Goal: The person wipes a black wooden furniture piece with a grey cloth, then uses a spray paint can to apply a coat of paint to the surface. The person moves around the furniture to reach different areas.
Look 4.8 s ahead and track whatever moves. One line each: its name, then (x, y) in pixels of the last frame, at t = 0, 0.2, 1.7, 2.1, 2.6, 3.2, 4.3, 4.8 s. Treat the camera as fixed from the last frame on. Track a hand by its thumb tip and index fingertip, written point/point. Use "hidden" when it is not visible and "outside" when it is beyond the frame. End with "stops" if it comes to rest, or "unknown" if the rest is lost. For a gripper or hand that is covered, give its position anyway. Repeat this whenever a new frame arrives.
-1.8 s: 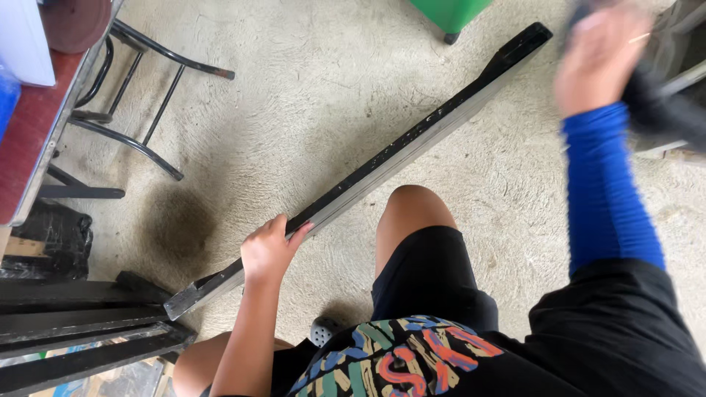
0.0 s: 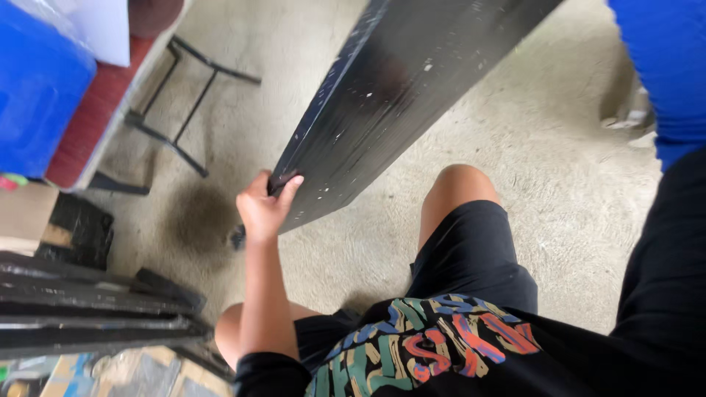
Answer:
black wooden panel: (381, 110) (356, 91) (214, 99) (206, 105) (219, 104) (195, 120) (197, 103) (236, 73)
grey cloth: hidden hidden hidden (411, 38) (370, 80) outside (64, 136) outside
left hand: (304, 174)/(279, 179) (301, 166)/(286, 167) (118, 143)/(91, 137) (89, 138)/(66, 138) (99, 145)/(79, 130) outside outside outside
right hand: (394, 55)/(425, 30) (291, 67)/(316, 20) unknown

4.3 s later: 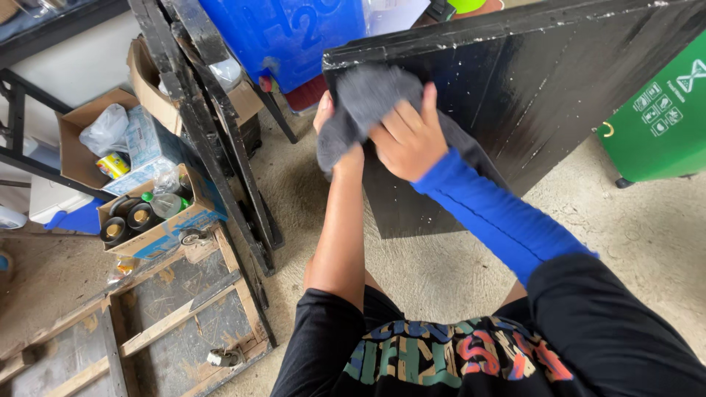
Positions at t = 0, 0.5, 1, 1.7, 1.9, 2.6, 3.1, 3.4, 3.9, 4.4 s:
black wooden panel: (474, 127) (500, 122) (438, 134) (379, 125) (379, 114) (362, 119) (350, 120) (352, 117) (375, 125) (381, 125)
grey cloth: (370, 99) (337, 51) (449, 49) (576, 47) (534, 149) (535, 198) (521, 210) (519, 181) (567, 146) (580, 139)
left hand: (331, 84)/(347, 62) (303, 97)/(326, 84) (287, 110)/(295, 89) (249, 120)/(257, 91) (246, 122)/(258, 95) (217, 124)/(213, 100) (210, 125)/(207, 95) (212, 119)/(209, 93) (229, 121)/(228, 97) (236, 119)/(233, 92)
right hand: (374, 138)/(370, 125) (359, 94)/(358, 68) unknown

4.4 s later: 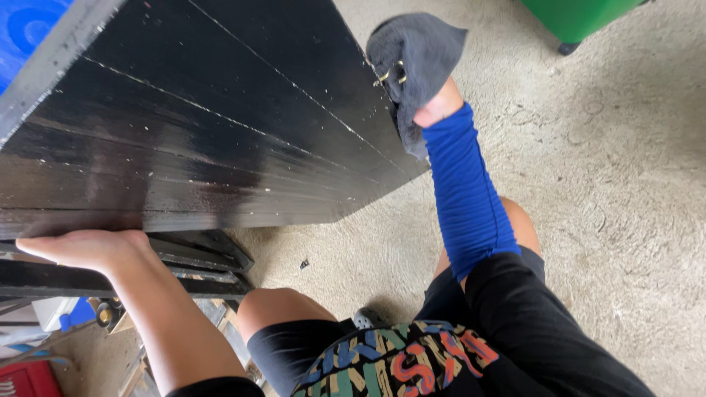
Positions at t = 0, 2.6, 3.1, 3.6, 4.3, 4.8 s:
black wooden panel: (226, 132) hidden hidden (315, 90) (328, 60) (234, 58)
grey cloth: (414, 61) (170, 214) (218, 203) (303, 208) (364, 12) (337, 51)
right hand: (398, 38)/(385, 22) (193, 192)/(158, 188) (207, 241)/(186, 215) (316, 219)/(311, 218) outside unknown

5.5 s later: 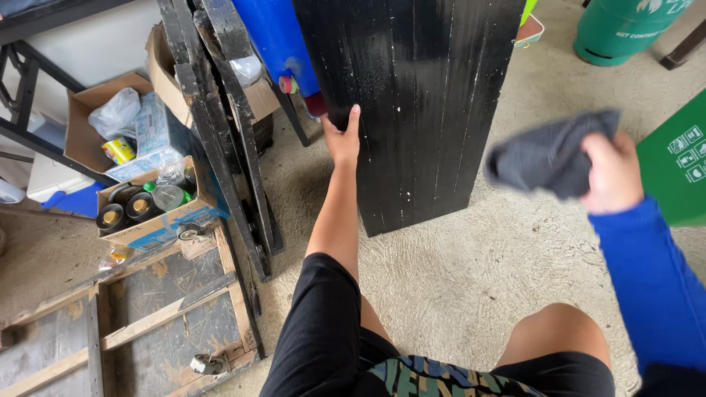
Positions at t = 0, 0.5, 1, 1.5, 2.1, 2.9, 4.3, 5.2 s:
black wooden panel: (417, 88) (420, 92) outside stops
grey cloth: (548, 157) (537, 253) (510, 266) (473, 254) (447, 174) outside outside hidden
left hand: (359, 83)/(333, 86) (359, 82)/(329, 79) (418, 235)/(432, 244) (451, 246)/(475, 247) (443, 253)/(429, 242) outside (241, 153)/(262, 178) unknown
right hand: (584, 127)/(571, 121) (564, 246)/(557, 236) (495, 275)/(499, 265) (469, 240)/(466, 217) (457, 169)/(448, 156) outside outside unknown

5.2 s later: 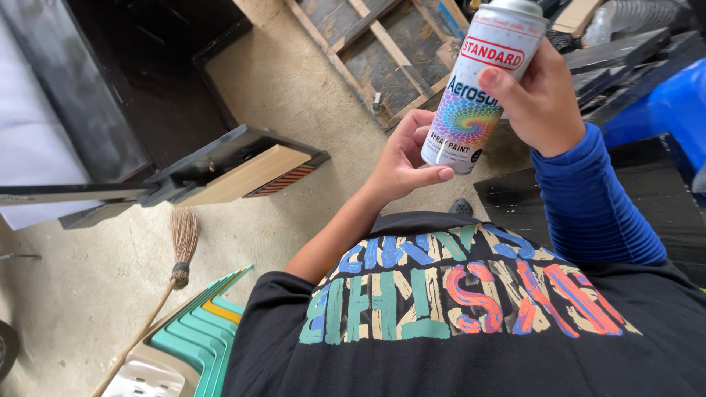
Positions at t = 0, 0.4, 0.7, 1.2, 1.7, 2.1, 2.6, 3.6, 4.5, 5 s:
spray paint can: (482, 88) (377, 99) (337, 106) (382, 79) (340, 70) (250, 163) (219, 252) (182, 246) (118, 226) (125, 221)
left hand: (450, 174)/(444, 121) (368, 180)/(360, 129) (358, 173)/(331, 124) (322, 180)/(309, 167) (318, 177)/(306, 167) (293, 224)/(284, 212) (231, 309)/(221, 302) (214, 261)/(204, 232) (154, 230)/(167, 216) (162, 231)/(174, 215)
right hand: (489, 76)/(489, 48) (370, 91)/(381, 51) (334, 138)/(339, 66) (369, 67)/(367, 67) (329, 60)/(325, 65) (241, 153)/(241, 139) (199, 232)/(209, 236) (194, 254)/(155, 219) (81, 235)/(39, 202) (91, 231)/(51, 200)

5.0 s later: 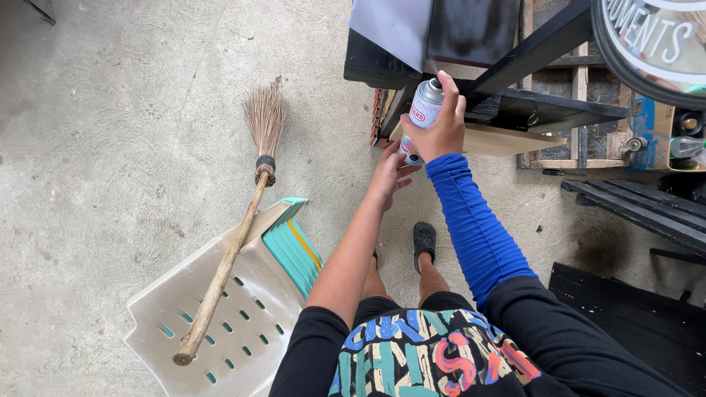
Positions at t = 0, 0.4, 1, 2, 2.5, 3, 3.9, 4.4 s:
spray paint can: (422, 119) (434, 128) (464, 152) (492, 135) (482, 130) (487, 135) (450, 153) (422, 124)
left hand: (406, 149)/(403, 134) (410, 154)/(415, 141) (430, 173)/(435, 167) (471, 169)/(466, 158) (460, 171)/(457, 159) (460, 178)/(460, 166) (425, 170)/(424, 173) (429, 157)/(403, 127)
right hand: (394, 104)/(441, 43) (410, 110)/(461, 56) (442, 142)/(500, 97) (480, 130)/(523, 79) (471, 131)/(507, 76) (481, 135)/(517, 82) (446, 164)/(483, 112) (403, 120)/(453, 64)

